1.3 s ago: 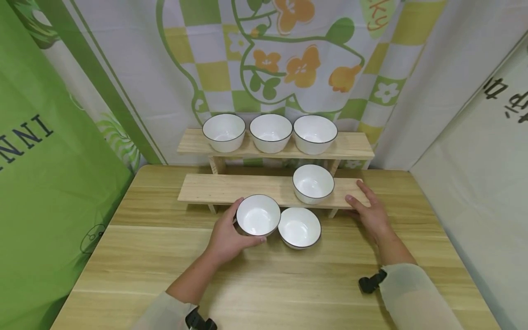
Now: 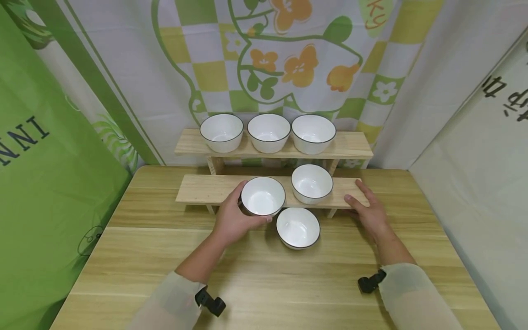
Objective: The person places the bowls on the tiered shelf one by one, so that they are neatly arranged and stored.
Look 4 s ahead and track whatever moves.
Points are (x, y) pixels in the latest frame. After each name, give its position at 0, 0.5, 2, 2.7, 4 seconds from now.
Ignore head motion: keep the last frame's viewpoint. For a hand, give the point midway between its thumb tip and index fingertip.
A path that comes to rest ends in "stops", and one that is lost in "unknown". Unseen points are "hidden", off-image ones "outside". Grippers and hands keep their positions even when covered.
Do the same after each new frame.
white bowl with dark rim: (263, 198) (265, 190) (268, 181) stops
left hand: (266, 198) (265, 189) (268, 179) (263, 187) (266, 209)

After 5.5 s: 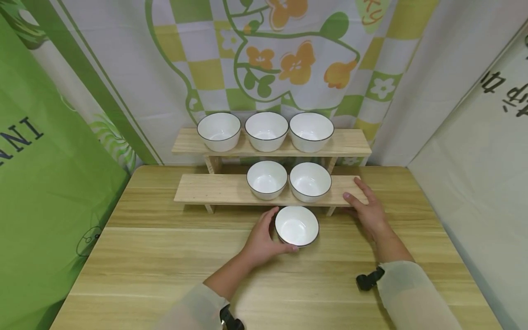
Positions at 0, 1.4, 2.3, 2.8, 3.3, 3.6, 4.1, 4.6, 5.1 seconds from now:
white bowl with dark rim: (297, 226) (297, 228) (286, 230) (273, 228) (263, 226) (256, 223) (244, 221) (235, 216) (228, 207)
left hand: (291, 225) (296, 227) (285, 229) (273, 227) (263, 225) (257, 223) (247, 221) (237, 216) (228, 207)

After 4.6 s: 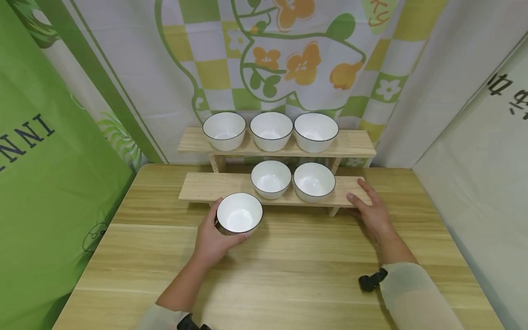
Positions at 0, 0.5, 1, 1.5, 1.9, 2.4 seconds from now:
white bowl with dark rim: (239, 214) (232, 206) (227, 195) (224, 186) (225, 180) (227, 177)
left hand: (241, 215) (233, 206) (229, 195) (224, 186) (225, 180) (228, 177)

